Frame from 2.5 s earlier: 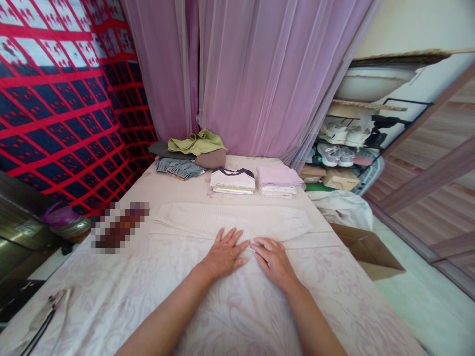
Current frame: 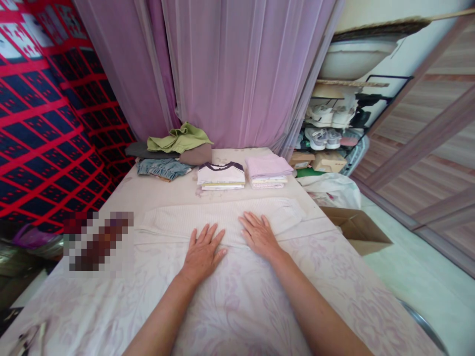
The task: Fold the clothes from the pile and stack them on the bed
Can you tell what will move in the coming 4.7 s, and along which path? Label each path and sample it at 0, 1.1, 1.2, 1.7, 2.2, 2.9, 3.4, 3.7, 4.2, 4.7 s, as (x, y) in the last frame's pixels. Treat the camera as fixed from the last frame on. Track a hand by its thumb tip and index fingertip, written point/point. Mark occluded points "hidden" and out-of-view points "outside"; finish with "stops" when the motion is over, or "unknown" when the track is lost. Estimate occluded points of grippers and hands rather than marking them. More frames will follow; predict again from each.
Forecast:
white ribbed garment: (223, 219) (223, 219) (223, 219) (234, 221) (232, 219) (233, 218) (233, 217) (233, 216) stops
left hand: (225, 250)/(224, 231) (169, 236)/(167, 223) (169, 236)/(168, 224) (237, 249)/(241, 240) unknown
right hand: (243, 232)/(238, 220) (249, 235)/(242, 228) (251, 235)/(244, 229) (255, 240)/(249, 233) (256, 239)/(248, 233) (256, 239)/(248, 231) (256, 234)/(251, 223) (254, 230)/(251, 225) (255, 229)/(254, 229) (255, 227)/(255, 229)

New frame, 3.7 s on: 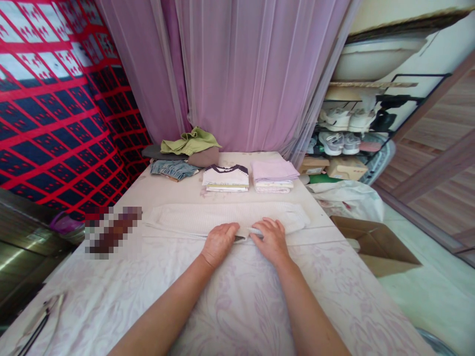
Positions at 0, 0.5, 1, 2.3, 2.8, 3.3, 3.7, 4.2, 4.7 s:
right hand: (253, 233)/(251, 228) (254, 232)/(253, 232) (255, 230)/(254, 232) (251, 229)/(249, 228) (256, 230)/(252, 227) (256, 228)/(253, 227) (252, 227)/(250, 226) (267, 231)/(259, 228) (277, 234)/(266, 231)

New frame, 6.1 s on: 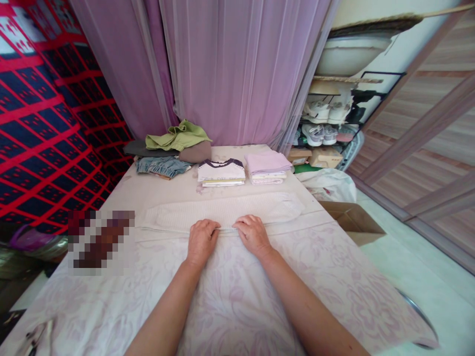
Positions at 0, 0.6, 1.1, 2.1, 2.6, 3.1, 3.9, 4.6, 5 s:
left hand: (216, 230)/(220, 228) (208, 233)/(209, 232) (213, 233)/(214, 227) (218, 230)/(217, 224) (217, 228)/(221, 219) (218, 227)/(219, 223) (222, 229)/(221, 226) (220, 232)/(227, 228) (223, 234)/(228, 230)
right hand: (240, 228)/(232, 228) (241, 229)/(235, 229) (232, 227)/(229, 226) (232, 223)/(233, 224) (233, 221)/(231, 221) (235, 225)/(231, 219) (234, 224)/(231, 222) (251, 226)/(246, 226) (253, 229)/(245, 228)

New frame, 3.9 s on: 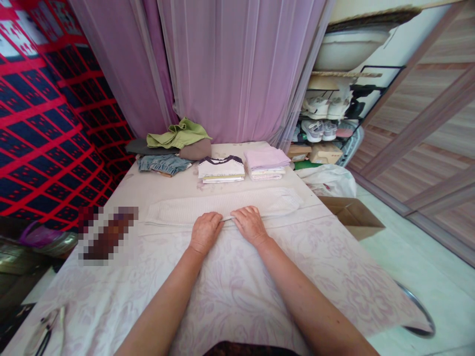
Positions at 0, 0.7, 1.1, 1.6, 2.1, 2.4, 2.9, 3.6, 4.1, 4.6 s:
left hand: (222, 223)/(221, 220) (221, 226)/(227, 222) (223, 228)/(228, 224) (237, 236)/(241, 221) (236, 235)/(239, 221) (236, 235)/(240, 221) (244, 227)/(247, 217) (255, 229)/(259, 215) (255, 230)/(256, 215) (234, 238)/(234, 219)
right hand: (234, 219)/(231, 216) (251, 220)/(245, 220) (252, 223)/(245, 222) (258, 216)/(252, 214) (238, 204)/(236, 195) (262, 201)/(259, 195) (289, 213)/(282, 208) (282, 204)/(273, 196) (271, 203)/(268, 194) (246, 202)/(245, 192)

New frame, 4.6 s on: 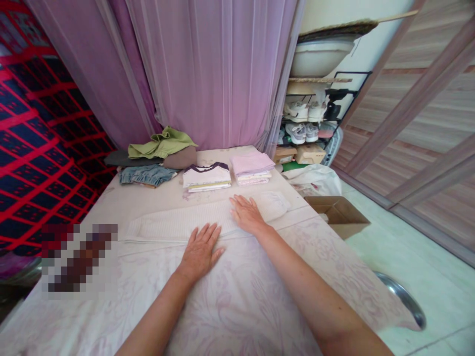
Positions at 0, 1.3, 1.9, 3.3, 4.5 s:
left hand: (222, 249)/(221, 228) (150, 222)/(154, 214) (164, 220)/(163, 216) (181, 226)/(177, 214) (214, 240)/(215, 234)
right hand: (232, 210)/(231, 200) (238, 219)/(236, 210) (238, 219)/(236, 210) (240, 218)/(237, 212) (229, 235)/(224, 232)

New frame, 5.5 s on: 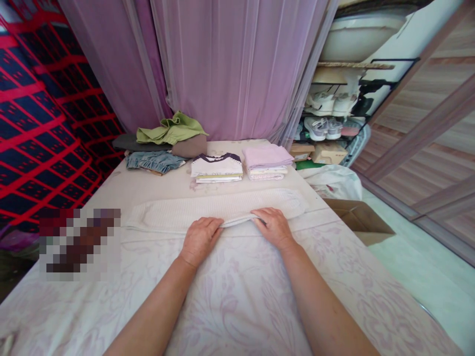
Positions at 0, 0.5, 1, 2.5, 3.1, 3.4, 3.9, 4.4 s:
white ribbed garment: (223, 209) (222, 207) (219, 211) (222, 208) (222, 208) (223, 204) (231, 230) (231, 230)
left hand: (221, 229)/(223, 222) (219, 226)/(222, 224) (221, 233)/(224, 229) (208, 231)/(213, 224) (207, 234)/(209, 219) (205, 218)/(207, 211) (200, 206)/(198, 211) (201, 206)/(196, 213)
right hand: (254, 218)/(249, 214) (272, 215)/(264, 210) (287, 213)/(279, 201) (276, 214)/(267, 207) (273, 207)/(266, 201) (274, 199)/(267, 196) (271, 205)/(273, 209) (283, 208)/(280, 206)

